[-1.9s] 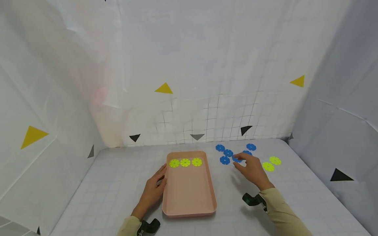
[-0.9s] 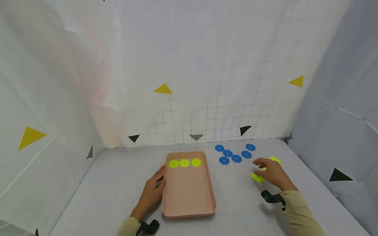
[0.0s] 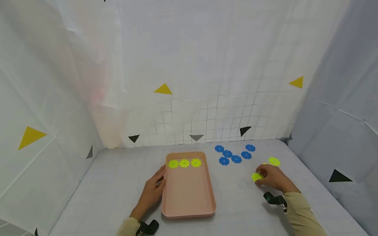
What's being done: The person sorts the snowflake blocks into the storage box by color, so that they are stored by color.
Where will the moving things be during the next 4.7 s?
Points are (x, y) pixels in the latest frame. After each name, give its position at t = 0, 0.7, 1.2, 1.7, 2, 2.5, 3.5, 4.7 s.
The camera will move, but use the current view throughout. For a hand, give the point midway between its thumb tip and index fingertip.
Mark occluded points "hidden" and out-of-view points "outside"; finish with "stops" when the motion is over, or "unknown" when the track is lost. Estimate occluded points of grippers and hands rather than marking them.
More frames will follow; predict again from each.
neon yellow snowflake block: (257, 176) (257, 170) (256, 165) (252, 162) (250, 160) (243, 159) (230, 157) (220, 158)
right hand: (260, 178) (259, 172) (258, 167) (254, 163) (251, 162) (245, 161) (232, 160) (221, 160)

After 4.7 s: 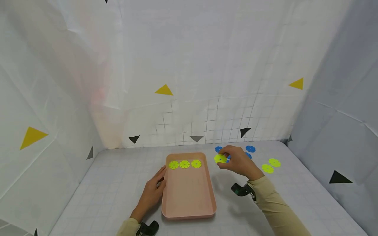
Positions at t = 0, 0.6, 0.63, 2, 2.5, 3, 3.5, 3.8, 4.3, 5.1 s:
neon yellow snowflake block: (220, 159) (216, 158) (216, 158) (203, 160) (199, 162) (194, 164) (190, 166) (187, 167) (183, 169) (178, 172)
right hand: (222, 161) (217, 160) (217, 160) (204, 163) (200, 165) (195, 167) (191, 169) (188, 170) (185, 171) (180, 174)

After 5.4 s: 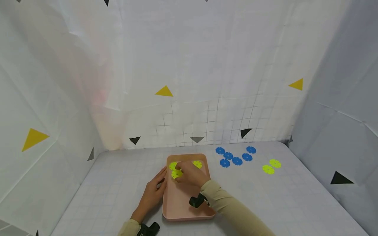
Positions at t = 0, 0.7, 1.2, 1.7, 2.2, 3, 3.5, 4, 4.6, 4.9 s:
right hand: (179, 175) (177, 176) (177, 176) (184, 169) (201, 164) (216, 161) (225, 160) (234, 160) (243, 163) (247, 162)

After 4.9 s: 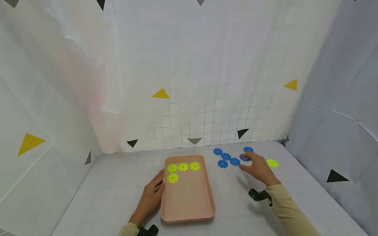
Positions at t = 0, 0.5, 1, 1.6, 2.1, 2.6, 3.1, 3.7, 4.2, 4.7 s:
neon yellow snowflake block: (265, 169) (265, 169) (265, 169) (265, 169) (265, 169) (264, 168) (262, 165) (260, 163) (257, 161) (254, 160)
right hand: (244, 163) (252, 163) (261, 166) (269, 169) (268, 169) (267, 169) (264, 166) (261, 165) (257, 163) (256, 164)

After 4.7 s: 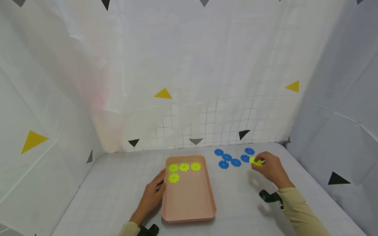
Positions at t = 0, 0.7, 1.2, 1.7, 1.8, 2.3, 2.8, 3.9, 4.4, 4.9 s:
neon yellow snowflake block: (256, 161) (249, 160) (241, 160) (234, 160) (232, 160) (226, 159) (220, 160) (204, 163) (196, 166) (193, 167)
right hand: (257, 165) (250, 164) (243, 163) (236, 164) (234, 164) (228, 163) (221, 163) (205, 166) (197, 169) (193, 170)

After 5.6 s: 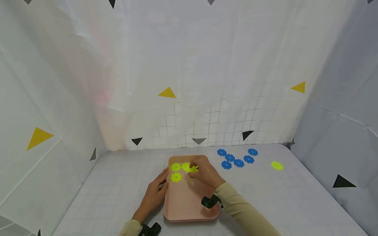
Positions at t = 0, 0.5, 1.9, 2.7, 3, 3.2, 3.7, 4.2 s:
neon yellow snowflake block: (192, 168) (190, 171) (188, 175) stops
right hand: (193, 172) (192, 174) (190, 178) (193, 176) (196, 173) (197, 171) (204, 168) (217, 163)

